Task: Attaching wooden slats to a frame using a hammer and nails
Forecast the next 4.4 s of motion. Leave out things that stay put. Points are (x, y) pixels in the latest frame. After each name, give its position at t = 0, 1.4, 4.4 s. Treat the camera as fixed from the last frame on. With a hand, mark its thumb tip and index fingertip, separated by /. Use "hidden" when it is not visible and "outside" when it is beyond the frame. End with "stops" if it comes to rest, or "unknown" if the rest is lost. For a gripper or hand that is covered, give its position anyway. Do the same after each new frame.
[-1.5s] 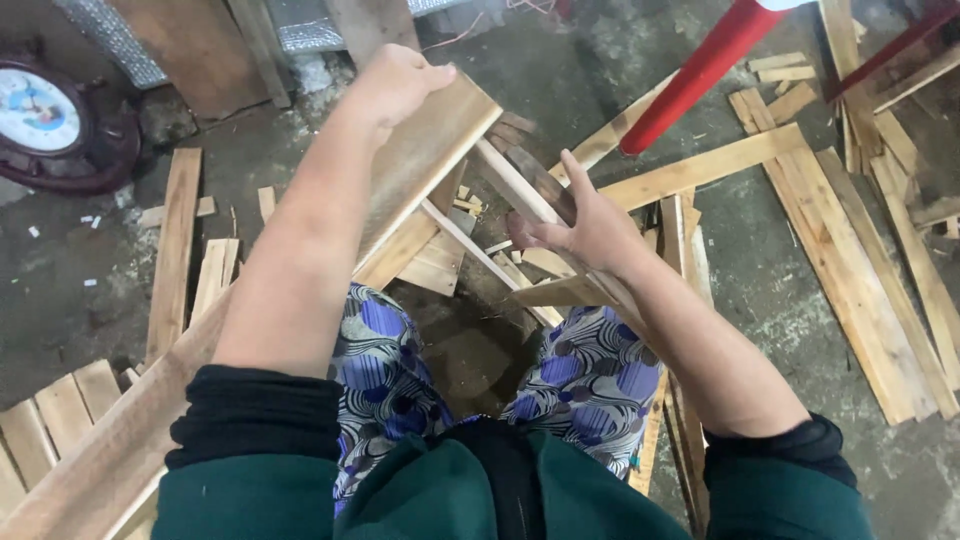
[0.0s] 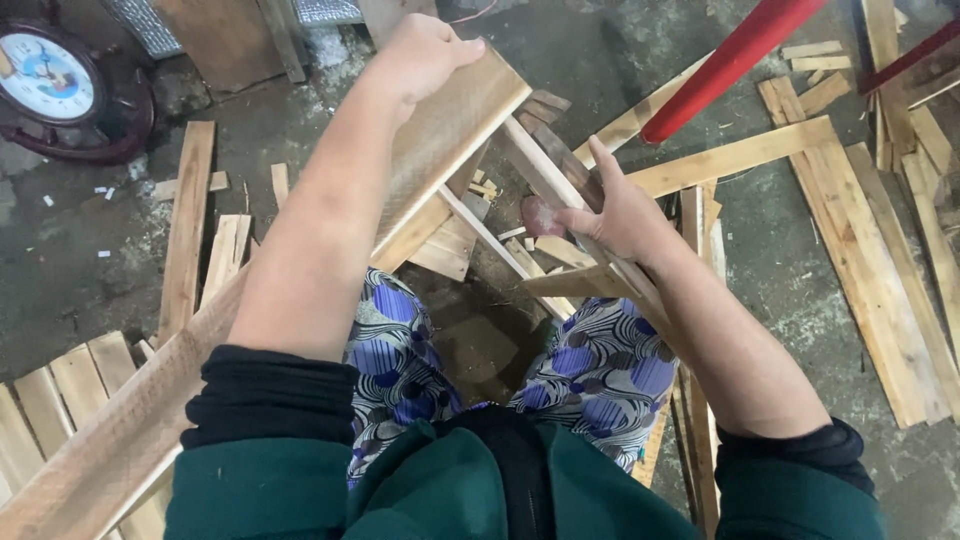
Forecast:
wooden frame with long plank: (420, 165) (417, 170) (359, 238)
claw hammer with wooden handle: (582, 183) (621, 170) hidden
left hand: (480, 44)/(451, 65) (459, 59)/(438, 65) (313, 9)/(310, 16)
right hand: (554, 216)/(594, 137) (577, 171)/(605, 113) (485, 91)/(467, 83)

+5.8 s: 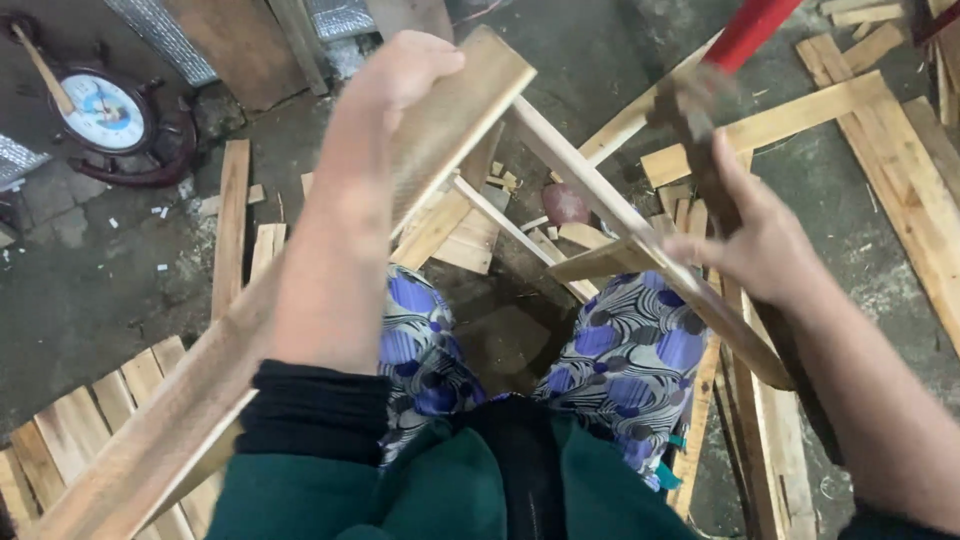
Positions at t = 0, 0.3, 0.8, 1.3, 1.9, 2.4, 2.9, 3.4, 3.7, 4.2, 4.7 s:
wooden frame with long plank: (413, 172) (415, 152) (416, 164) (424, 171) (363, 253) (365, 242) (376, 232) (399, 195) (389, 181) (408, 199) (443, 168)
claw hammer with wooden handle: (735, 240) (758, 294) (748, 313) (746, 312) (831, 176) (652, 100) (658, 80) (831, 207) (816, 343) (697, 407) (683, 414)
left hand: (459, 63)/(461, 80) (457, 55)/(437, 49) (483, 42)/(469, 56) (480, 34)/(461, 77) (393, 129)/(373, 193) (394, 132)/(377, 192) (400, 133)/(378, 197) (427, 238)/(404, 147) (374, 218)/(401, 135) (497, 242)/(492, 194) (448, 276)/(455, 257)
right hand: (660, 248)/(719, 124) (703, 337)/(760, 226) (712, 335)/(719, 256) (707, 331)/(710, 265) (806, 197)/(846, 112) (592, 49)/outside (579, 53)/outside (766, 234)/(861, 96) (763, 371)/(850, 274) (724, 379)/(769, 373) (697, 388)/(743, 392)

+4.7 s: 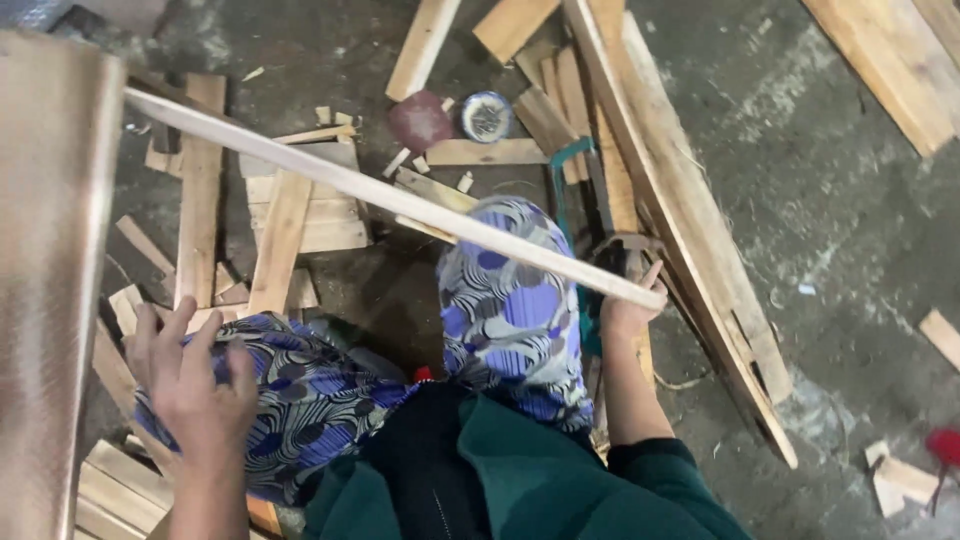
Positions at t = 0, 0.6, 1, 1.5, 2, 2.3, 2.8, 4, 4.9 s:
wooden frame with long plank: (67, 270) (67, 270) (56, 305) outside outside (6, 395) outside (131, 251) outside
left hand: (229, 338)/(223, 315) (204, 267)/(199, 239) (94, 93)/(81, 79) outside (13, 56)/(11, 37) (51, 57)/(51, 18) (26, 63)/(58, 49) (294, 203)/(310, 212) (225, 211)/(222, 199)
right hand: (613, 273)/(658, 259) (490, 131)/(491, 115) (490, 129)/(494, 122) (516, 137)/(514, 134) (886, 58)/(878, 57) (450, 32)/(451, 31) (215, 12)/outside (477, 122)/(483, 118) outside/(201, 1)

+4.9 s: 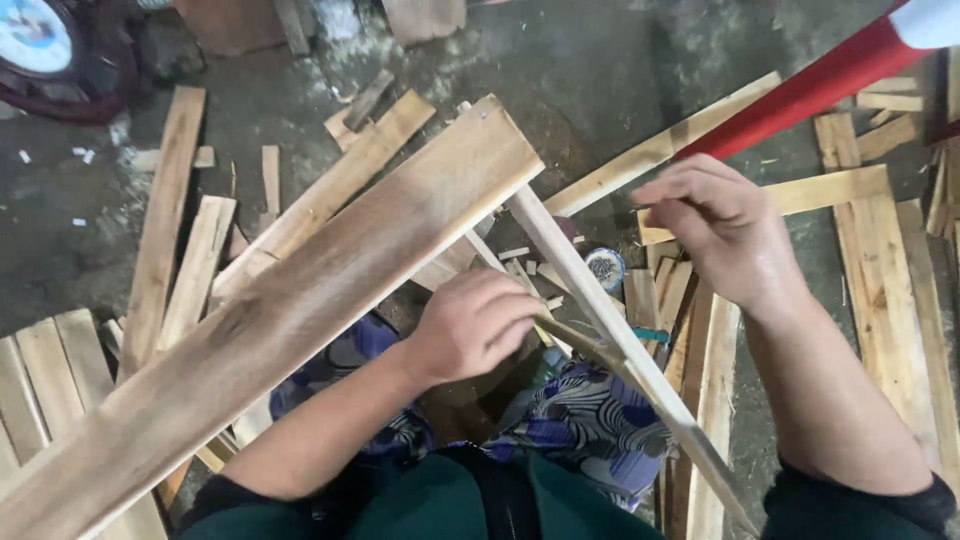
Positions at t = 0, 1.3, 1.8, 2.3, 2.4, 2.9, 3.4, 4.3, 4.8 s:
wooden frame with long plank: (330, 278) (278, 293) (262, 305) (253, 306) (246, 307) (249, 307) (246, 319) (248, 318) (253, 329)
small metal nail: (638, 206) (497, 127) hidden hidden hidden hidden hidden hidden hidden
left hand: (530, 309)/(540, 304) (500, 145)/(495, 153) (509, 144)/(501, 161) (494, 142)/(483, 153) (489, 143)/(476, 151) (471, 135)/(466, 155) (490, 158)/(483, 169) (477, 162)/(480, 179) (476, 145)/(485, 164)
right hand: (648, 205)/(632, 198) (504, 124)/(517, 136) (559, 151)/(543, 141) (519, 245)/(513, 195) (521, 248)/(514, 193) (531, 261)/(515, 195) (530, 259)/(513, 201) (512, 316)/(536, 223) (485, 166)/(482, 174)

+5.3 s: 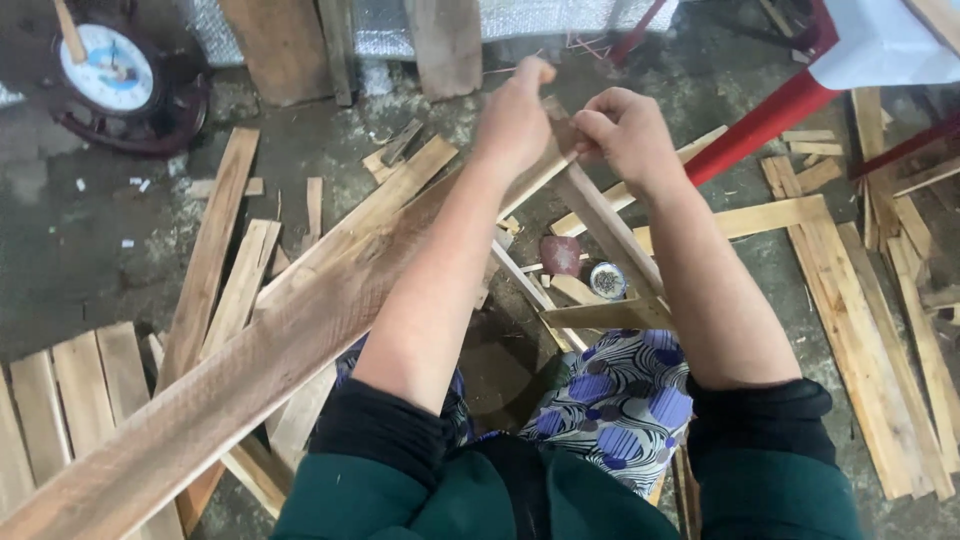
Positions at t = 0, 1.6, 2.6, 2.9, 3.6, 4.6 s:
wooden frame with long plank: (367, 270) (494, 207) (405, 247) (372, 262) (380, 258) (383, 254)
claw hammer with wooden handle: (719, 457) (719, 457) (773, 464) (933, 458) (682, 310) (718, 354)
left hand: (524, 109)/(552, 81) (564, 142)/(557, 135) (583, 143)/(575, 144) (565, 140)/(566, 154) (567, 142)/(567, 136) (574, 137)/(569, 146)

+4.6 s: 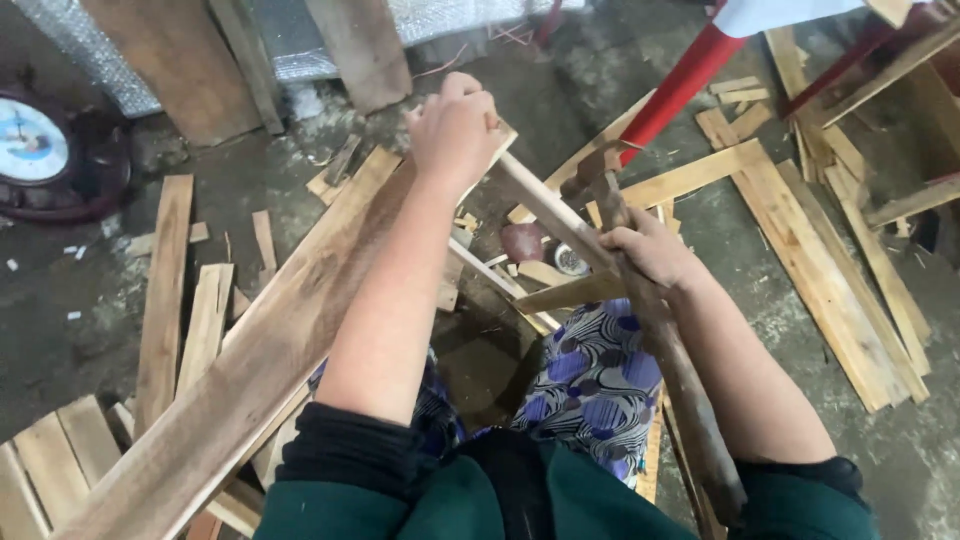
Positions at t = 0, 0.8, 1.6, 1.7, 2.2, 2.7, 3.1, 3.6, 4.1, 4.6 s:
wooden frame with long plank: (330, 278) (332, 279) (331, 275) (336, 281) (335, 286) (337, 288) (338, 300) (337, 295) (340, 293) (330, 298)
claw hammer with wooden handle: (655, 315) (663, 309) (649, 246) (645, 248) (643, 245) (649, 235) (619, 247) (625, 225) (630, 258) (641, 280)
left hand: (496, 127)/(493, 137) (491, 135)/(494, 143) (500, 118)/(498, 137) (500, 121)/(497, 142) (509, 126)/(500, 138) (513, 136)/(503, 141) stops
right hand: (605, 235)/(609, 231) (608, 248)/(609, 237) (583, 196)/(583, 195) (583, 194)/(576, 188) (582, 198)/(582, 192) (581, 174)/(597, 81) (574, 178)/(583, 91) (601, 154)/(623, 64) (583, 176)/(593, 93) (565, 189)/(571, 108)

